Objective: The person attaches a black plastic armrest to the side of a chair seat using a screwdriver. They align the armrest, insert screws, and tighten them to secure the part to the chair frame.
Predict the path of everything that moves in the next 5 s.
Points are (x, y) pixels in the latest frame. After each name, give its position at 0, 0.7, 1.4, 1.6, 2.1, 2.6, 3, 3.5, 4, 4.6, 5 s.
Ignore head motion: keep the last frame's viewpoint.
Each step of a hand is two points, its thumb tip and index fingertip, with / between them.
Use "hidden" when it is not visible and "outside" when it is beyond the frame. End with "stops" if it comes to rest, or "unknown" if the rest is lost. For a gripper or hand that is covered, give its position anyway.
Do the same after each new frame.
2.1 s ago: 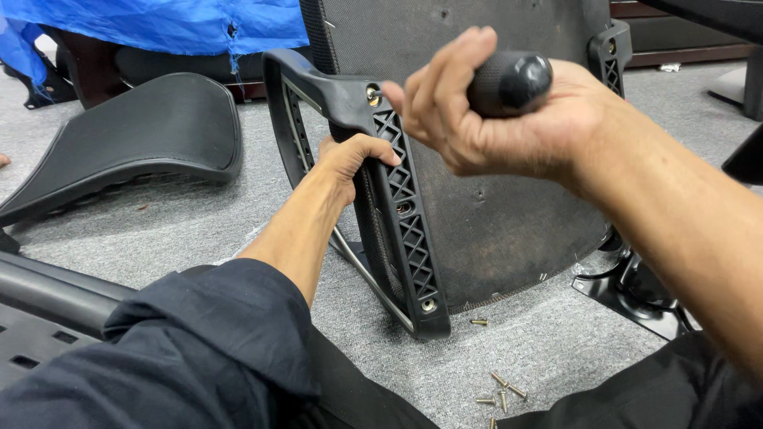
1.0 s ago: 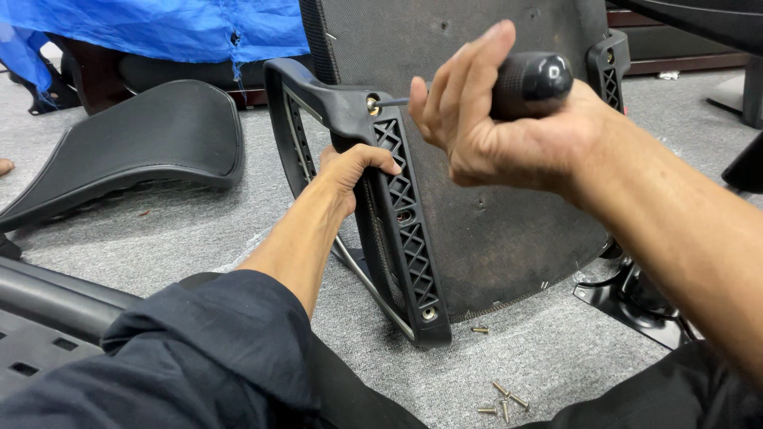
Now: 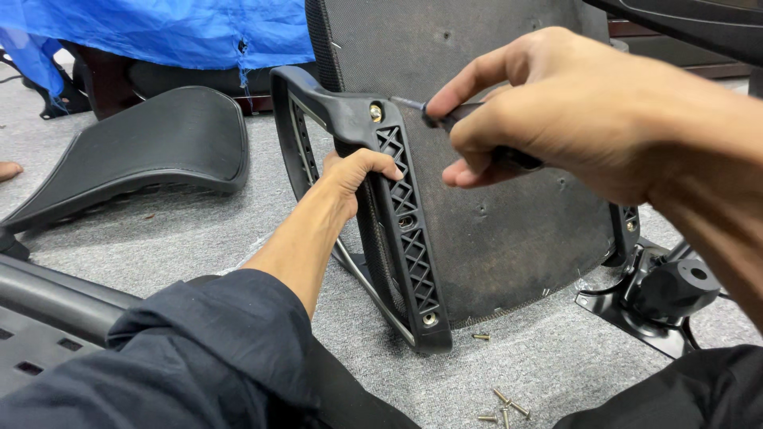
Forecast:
black-handled screwdriver: (459, 122) (451, 57) (434, 63) (424, 64) (425, 73) (448, 81) (444, 87) (460, 48) (437, 82) (443, 112) (439, 130)
right hand: (461, 146)/(455, 111) (458, 47)/(480, 60) (478, 61)/(524, 89) (475, 70)/(517, 89) (425, 45)/(456, 53) (435, 94)/(446, 49) (430, 95)/(444, 59) (427, 46)/(431, 21) (445, 95)/(446, 56) (445, 132)/(470, 95) (441, 142)/(476, 141)

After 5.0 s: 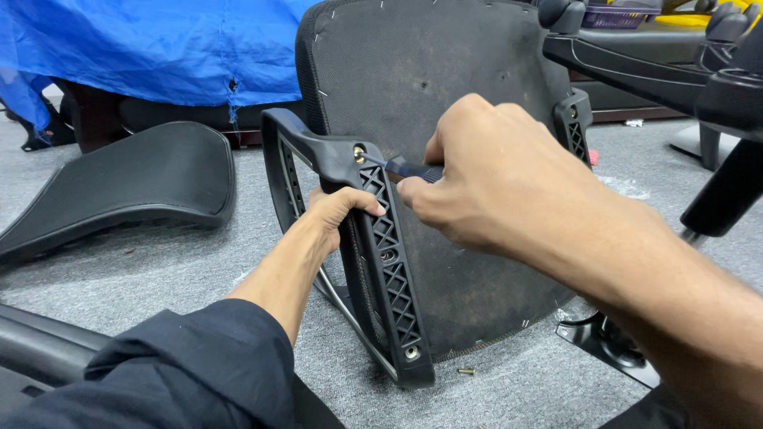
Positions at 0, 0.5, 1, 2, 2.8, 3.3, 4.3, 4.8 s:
black-handled screwdriver: (417, 173) (416, 158) (432, 196) (468, 124) (462, 178) (444, 164) (435, 218) (456, 267)
right hand: (418, 184)/(452, 182) (446, 140)/(407, 165) (422, 166)/(409, 198) (440, 117)/(377, 122) (425, 162)/(386, 163) (420, 133)/(405, 153) (400, 172)/(386, 202) (427, 272)/(435, 271)

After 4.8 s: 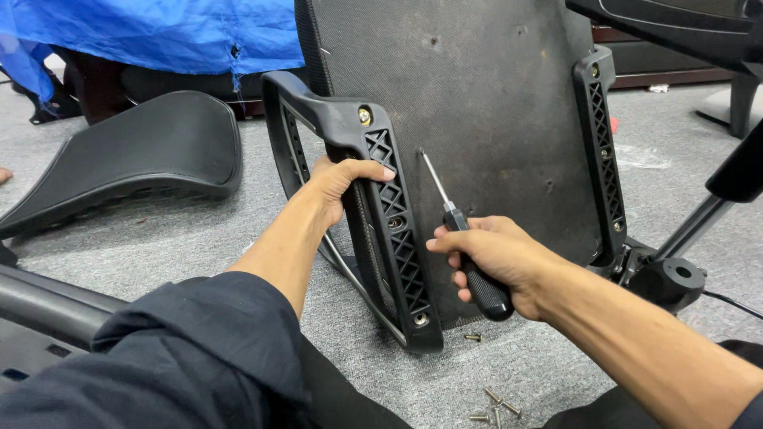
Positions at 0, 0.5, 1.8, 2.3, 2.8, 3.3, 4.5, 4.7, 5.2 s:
black-handled screwdriver: (463, 238) (464, 253) (422, 303) (413, 297) (424, 293) (405, 290) (359, 294) stops
brass screw: hidden hidden hidden hidden hidden (469, 282) (406, 213) stops
left hand: (385, 173)/(377, 164) (388, 173)/(361, 160) (403, 266)/(408, 263) (395, 264)/(400, 261) (405, 257)/(409, 257) (381, 247)/(388, 241) (407, 240)/(380, 230) stops
right hand: (433, 244)/(441, 243) (442, 265)/(450, 263) (499, 408)/(498, 374) (506, 370)/(495, 349) outside/(490, 414) (475, 289)/(470, 285) (410, 220)/(413, 208) stops

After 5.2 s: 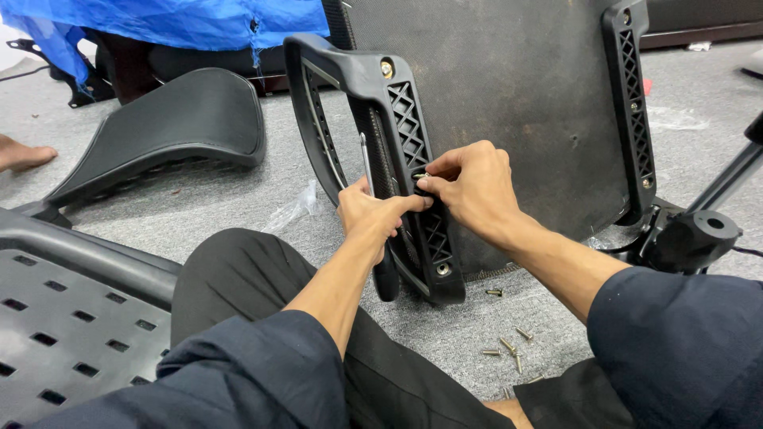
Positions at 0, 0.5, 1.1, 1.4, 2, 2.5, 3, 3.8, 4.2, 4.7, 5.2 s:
black-handled screwdriver: (383, 255) (385, 257) (387, 260) (386, 260) (389, 263) (385, 268) (452, 229) (510, 197) (506, 194) (495, 178) (495, 181)
left hand: (426, 200)/(399, 193) (425, 200)/(398, 193) (427, 198)/(400, 191) (423, 198)/(397, 190) (424, 198)/(399, 190) (425, 202)/(395, 193) (394, 171)/(415, 184) (458, 177)/(474, 174) (457, 183)/(472, 179) (447, 177)/(465, 172) (454, 172)/(467, 175)
right hand: (426, 179)/(431, 168) (419, 178)/(424, 170) (416, 168)/(433, 174) (411, 174)/(430, 190) (415, 174)/(429, 176) (422, 183)/(439, 191) (449, 246)/(459, 224) (514, 219)/(513, 182) (503, 214)/(503, 183) (507, 193)/(506, 174) (529, 219)/(523, 170)

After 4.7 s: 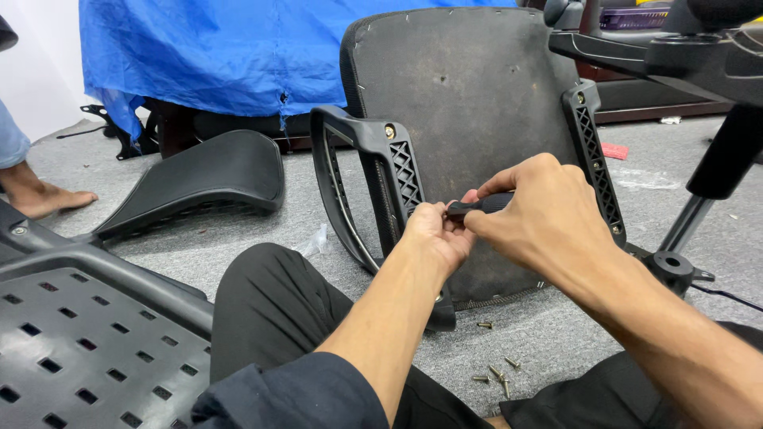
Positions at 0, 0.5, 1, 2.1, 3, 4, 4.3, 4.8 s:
black-handled screwdriver: (477, 206) (476, 209) (468, 206) (468, 206) (473, 191) (477, 210) stops
black plastic armrest: (399, 203) (399, 203) (399, 203) (386, 203) (385, 183) (400, 208) stops
black chair seat: (475, 155) (475, 155) (475, 155) (475, 155) (450, 142) (467, 157) stops
brass screw: hidden hidden hidden (400, 213) (401, 187) (416, 217) stops
left hand: (439, 207)/(455, 203) (443, 202)/(456, 205) (441, 207)/(449, 205) (418, 249)/(395, 232) (421, 220)/(399, 211) (433, 254)/(400, 231) stops
right hand: (480, 215)/(481, 201) (498, 236)/(495, 198) (462, 209)/(518, 246) (475, 218)/(492, 188) (482, 207)/(507, 185) (490, 183)/(516, 197) (498, 221)/(508, 182) (500, 189)/(510, 196)

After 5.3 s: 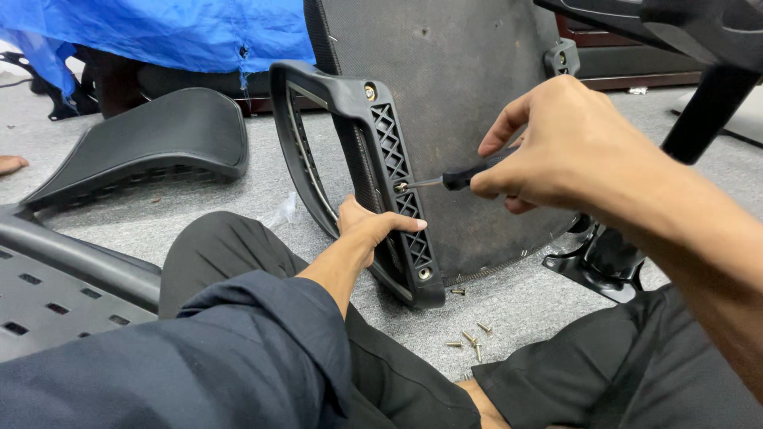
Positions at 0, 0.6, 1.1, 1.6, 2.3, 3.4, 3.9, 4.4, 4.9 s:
black-handled screwdriver: (470, 175) (461, 188) (472, 186) (471, 178) (474, 165) (471, 161) (470, 165) (471, 159) (475, 162)
left hand: (418, 225)/(380, 202) (418, 228)/(385, 206) (419, 231)/(393, 213) (417, 230)/(387, 211) (417, 227)/(383, 208) (415, 226)/(382, 208) (418, 226)/(384, 208) (418, 228)/(390, 211) (419, 229)/(383, 212)
right hand: (482, 187)/(493, 163) (473, 170)/(492, 180) (490, 205)/(493, 173) (483, 142)/(504, 155) (482, 174)/(498, 151) (480, 164)/(501, 142) (470, 149)/(486, 134) (481, 164)/(506, 133) (471, 167)/(510, 144)

